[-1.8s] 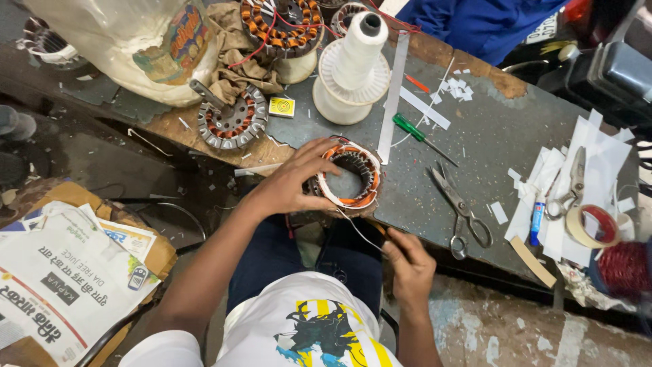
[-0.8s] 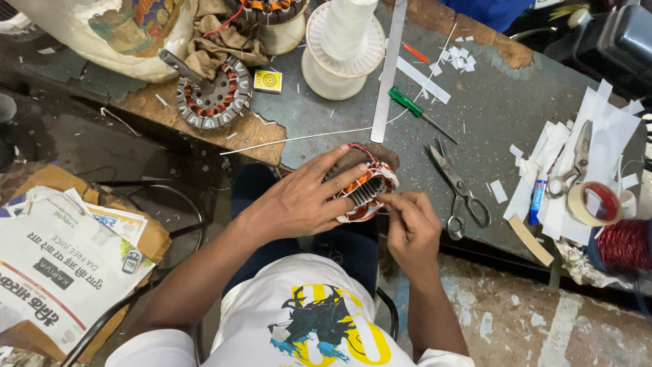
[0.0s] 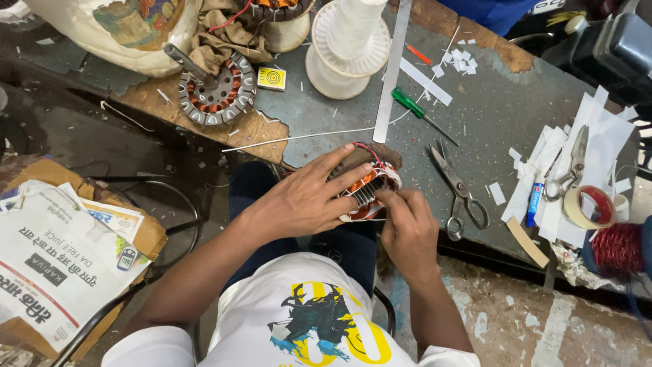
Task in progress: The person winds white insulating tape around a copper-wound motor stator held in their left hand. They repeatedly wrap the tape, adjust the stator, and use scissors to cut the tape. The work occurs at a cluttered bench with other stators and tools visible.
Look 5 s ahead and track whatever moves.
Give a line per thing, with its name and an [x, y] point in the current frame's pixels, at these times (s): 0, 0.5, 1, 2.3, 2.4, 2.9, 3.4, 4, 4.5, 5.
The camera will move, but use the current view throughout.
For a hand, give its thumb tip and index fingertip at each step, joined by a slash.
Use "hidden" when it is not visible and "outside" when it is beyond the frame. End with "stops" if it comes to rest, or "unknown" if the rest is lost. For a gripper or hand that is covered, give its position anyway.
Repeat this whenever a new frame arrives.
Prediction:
copper-wound ring stator: [363, 183] [362, 184] [353, 165] [347, 153] [348, 152] [344, 156] [345, 155] [348, 157] stops
thin white binding tape: [373, 219] [373, 215] [354, 220] [356, 222] [360, 219] [349, 199] [340, 209] [355, 208] stops
left hand: [343, 215]/[349, 198] [344, 214]/[348, 200] [334, 200]/[338, 171] [320, 187]/[351, 180] [319, 189]/[351, 183] [323, 188]/[350, 184] [320, 186]/[349, 182] [318, 193]/[343, 188] [336, 197]/[341, 179] [344, 198]/[343, 186]
right hand: [392, 206]/[382, 192] [389, 202]/[381, 191] [383, 217]/[364, 206] [357, 264]/[358, 266] [355, 258]/[355, 257] [347, 225]/[355, 220] [332, 230]/[329, 227] [390, 244]/[374, 248] [379, 228]/[372, 236] [380, 232]/[371, 241]

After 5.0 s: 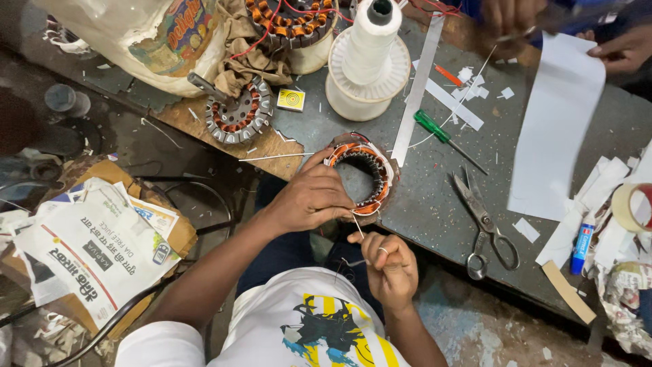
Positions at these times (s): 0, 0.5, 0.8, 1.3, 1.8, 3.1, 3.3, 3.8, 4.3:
thin white binding tape: [360, 228] [365, 236] [411, 240] [414, 246] [378, 230] [401, 248] [381, 240] [378, 277] [364, 211]
left hand: [349, 220]/[349, 208] [350, 216]/[348, 201] [344, 218]/[345, 207] [335, 211]/[367, 191] [346, 212]/[364, 184] [347, 219]/[379, 187] [342, 218]/[374, 182] [344, 209]/[362, 203] [344, 214]/[362, 213]
right hand: [386, 258]/[378, 265] [386, 268]/[381, 267] [478, 269]/[469, 271] [514, 265]/[528, 255] [402, 190]/[390, 177] [396, 285]/[395, 282] [378, 262]/[381, 252] [367, 308]/[361, 292] [368, 211]/[371, 200]

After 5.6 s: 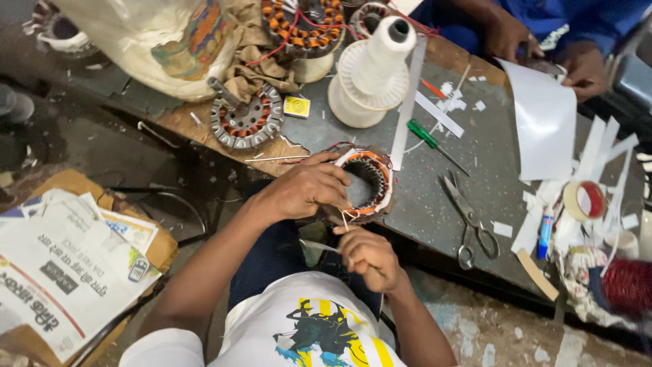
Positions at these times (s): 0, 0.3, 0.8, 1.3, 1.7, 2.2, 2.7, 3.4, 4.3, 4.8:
thin white binding tape: [344, 223] [346, 221] [347, 219] [344, 217] [344, 223] [349, 218] [348, 222] [413, 223] [377, 210] [365, 213]
left hand: [324, 206]/[348, 206] [345, 216]/[348, 207] [348, 217]/[346, 210] [336, 210]/[348, 206] [349, 218]/[344, 207] [343, 214]/[350, 208] [342, 213]/[349, 201] [356, 212]/[372, 182] [350, 205]/[359, 186] [348, 205]/[361, 180]
right hand: [353, 267]/[351, 264] [348, 252]/[349, 253] [357, 250]/[349, 251] [353, 249]/[347, 249] [350, 246]/[344, 250] [356, 250]/[349, 251] [366, 247]/[355, 251] [512, 235]/[518, 232] [398, 172]/[390, 164] [374, 198]/[368, 190]

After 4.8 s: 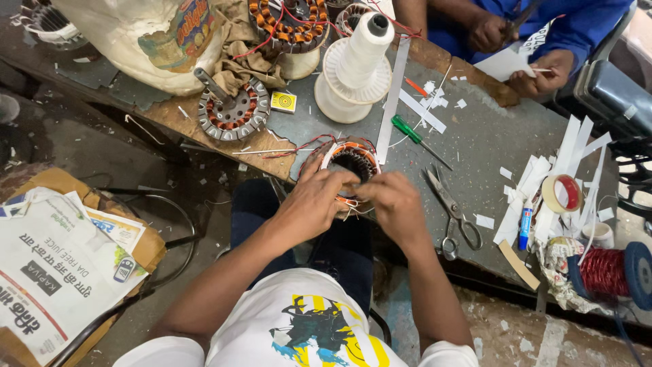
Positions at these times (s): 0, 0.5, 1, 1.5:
thin white binding tape: [359, 211] [361, 209] [343, 230] [342, 222]
left hand: [342, 203]/[354, 178] [336, 201]/[361, 179] [337, 201]/[360, 169] [347, 206]/[351, 199]
right hand: [367, 196]/[362, 189] [358, 228]/[362, 221] [356, 259]/[356, 257] [361, 211]/[366, 206]

